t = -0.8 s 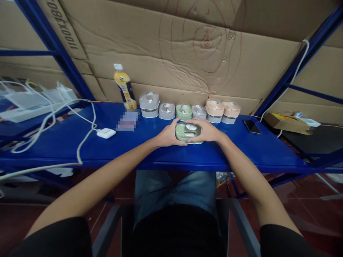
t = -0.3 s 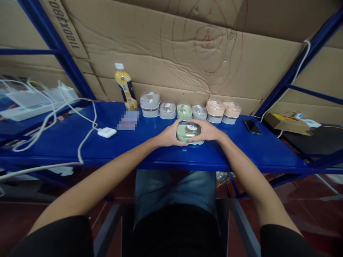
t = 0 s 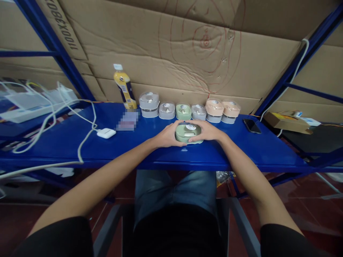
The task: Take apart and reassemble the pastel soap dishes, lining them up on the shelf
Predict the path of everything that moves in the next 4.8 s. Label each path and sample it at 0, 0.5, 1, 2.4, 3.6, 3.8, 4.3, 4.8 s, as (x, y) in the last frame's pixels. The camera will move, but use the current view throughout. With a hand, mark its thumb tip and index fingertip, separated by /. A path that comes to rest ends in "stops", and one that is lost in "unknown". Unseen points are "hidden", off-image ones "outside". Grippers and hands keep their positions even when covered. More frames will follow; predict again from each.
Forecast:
green soap dish: (189, 132) (192, 101) (201, 104) stops
grey soap dish: (167, 111) (167, 111) (167, 111) (186, 129) (178, 120) (172, 121) (186, 127) (188, 130)
left hand: (186, 145)/(186, 122) (194, 111)/(180, 96) (207, 108)/(196, 98) (187, 141)/(188, 117) (176, 126)/(177, 124) (171, 126)/(170, 124) (184, 134)/(182, 117) (189, 144)/(187, 117)
right hand: (188, 142)/(182, 123) (228, 99)/(218, 99) (224, 99)/(215, 102) (182, 143)/(181, 117) (200, 128)/(202, 119) (201, 134)/(200, 121) (200, 125)/(202, 114) (184, 141)/(181, 122)

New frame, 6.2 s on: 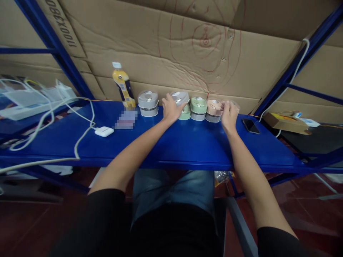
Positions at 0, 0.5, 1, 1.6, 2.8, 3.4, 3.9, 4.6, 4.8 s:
grey soap dish: (148, 100) (148, 100) (148, 100) (150, 99) (185, 132) (178, 120) (170, 119) (186, 131) (186, 132)
left hand: (186, 104)/(171, 92) (191, 104)/(177, 95) (179, 105)/(169, 93) (158, 106)/(142, 94) (184, 144)/(185, 120) (176, 128)/(177, 124) (170, 126)/(169, 123) (186, 146)/(184, 118) (186, 146)/(183, 118)

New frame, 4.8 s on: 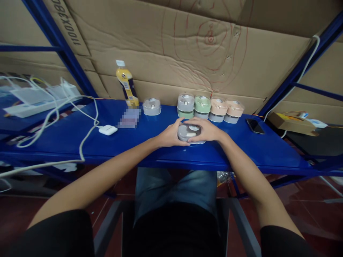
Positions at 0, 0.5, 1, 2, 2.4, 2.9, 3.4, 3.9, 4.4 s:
grey soap dish: (190, 131) (174, 126) (172, 108) stops
grey soap dish: (152, 106) (152, 106) (151, 105) (196, 126) (190, 129) (194, 131) (172, 121) (187, 125) (193, 130)
left hand: (189, 146)/(186, 118) (177, 136)/(164, 121) (164, 113)/(163, 104) (187, 139)/(190, 112) (186, 142)/(187, 117) (187, 139)/(191, 133) (170, 127)/(167, 124) (183, 133)/(183, 124) (192, 144)/(190, 117)
right hand: (188, 143)/(181, 124) (186, 134)/(186, 115) (188, 130)/(189, 120) (187, 137)/(189, 110) (185, 142)/(184, 121) (202, 116)/(205, 109) (204, 132)/(203, 119) (204, 123)/(207, 114) (191, 141)/(186, 121)

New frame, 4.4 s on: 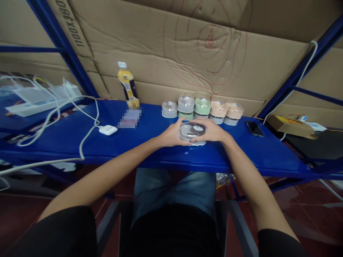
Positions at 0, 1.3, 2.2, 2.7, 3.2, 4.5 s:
green soap dish: (203, 106) (203, 106) (188, 104) stops
grey soap dish: (186, 104) (186, 104) (171, 102) stops
grey soap dish: (169, 109) (169, 109) (157, 112) (154, 111) stops
grey soap dish: (192, 131) (170, 99) (155, 99) stops
green soap dish: (185, 116) (185, 116) (171, 114) stops
grey soap dish: (202, 116) (202, 116) (187, 116) stops
pink soap dish: (218, 109) (218, 109) (205, 107) stops
grey soap dish: (217, 119) (217, 119) (203, 118) stops
pink soap dish: (234, 110) hidden (220, 108) (219, 108) (228, 99) (191, 132)
grey soap dish: (231, 121) hidden (219, 120) (218, 115) stops
left hand: (192, 145)/(189, 118) (175, 100)/(160, 96) (158, 100)/(146, 94) unknown

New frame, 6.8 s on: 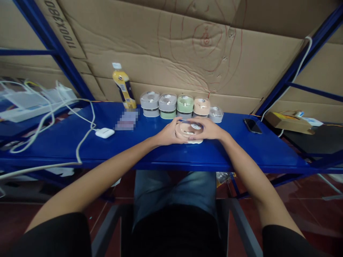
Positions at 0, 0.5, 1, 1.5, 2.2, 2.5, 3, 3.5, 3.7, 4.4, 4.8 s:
pink soap dish: (189, 131) (188, 132) (188, 134) (193, 134) (230, 115) stops
grey soap dish: (215, 114) (215, 114) (215, 114) (215, 114) (215, 114) (214, 115) (219, 130) (186, 130) (186, 131) (169, 121) (185, 127)
left hand: (188, 143)/(186, 119) (189, 146)/(186, 118) (189, 147)/(184, 118) (188, 143)/(185, 121) (186, 137)/(185, 125) (186, 137)/(186, 125) (188, 141)/(185, 123) (186, 144)/(184, 119) (185, 142)/(186, 121) (169, 126)/(166, 125) (181, 134)/(181, 128)
right hand: (189, 140)/(184, 122) (185, 143)/(181, 123) (185, 143)/(181, 123) (194, 142)/(191, 124) (228, 112)/(237, 111) (210, 123)/(213, 111) (208, 128)/(217, 120) (184, 141)/(183, 122) (192, 132)/(193, 118) (207, 136)/(207, 123) (206, 130)/(208, 119)

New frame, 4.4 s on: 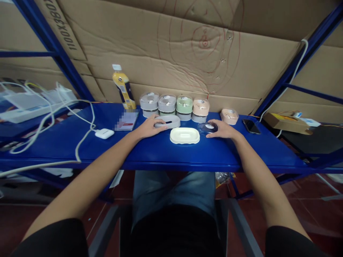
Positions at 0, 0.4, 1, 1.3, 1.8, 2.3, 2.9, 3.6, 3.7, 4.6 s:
pink soap dish: (200, 107) (200, 107) (200, 107) (200, 107) (200, 107) (200, 107) (200, 107) (199, 105) (191, 118) (184, 132)
grey soap dish: (168, 122) (183, 127) (186, 131) (187, 132) (203, 132) (216, 119) (215, 118) (213, 115) stops
left hand: (168, 127)/(165, 126) (180, 134)/(180, 129) (185, 145)/(182, 117) (186, 145)/(183, 115) (184, 139)/(183, 122) (184, 139)/(185, 125) (184, 139)/(184, 126) (182, 130)/(178, 115) (179, 128)/(176, 113) (182, 140)/(184, 127)
right hand: (206, 137)/(206, 124) (205, 130)/(207, 120) (184, 140)/(182, 122) (184, 141)/(182, 123) (202, 139)/(209, 125) (212, 125)/(224, 118) (204, 109)/(211, 107) (204, 111)/(204, 102) (200, 122)/(194, 111) (196, 130)/(196, 115)

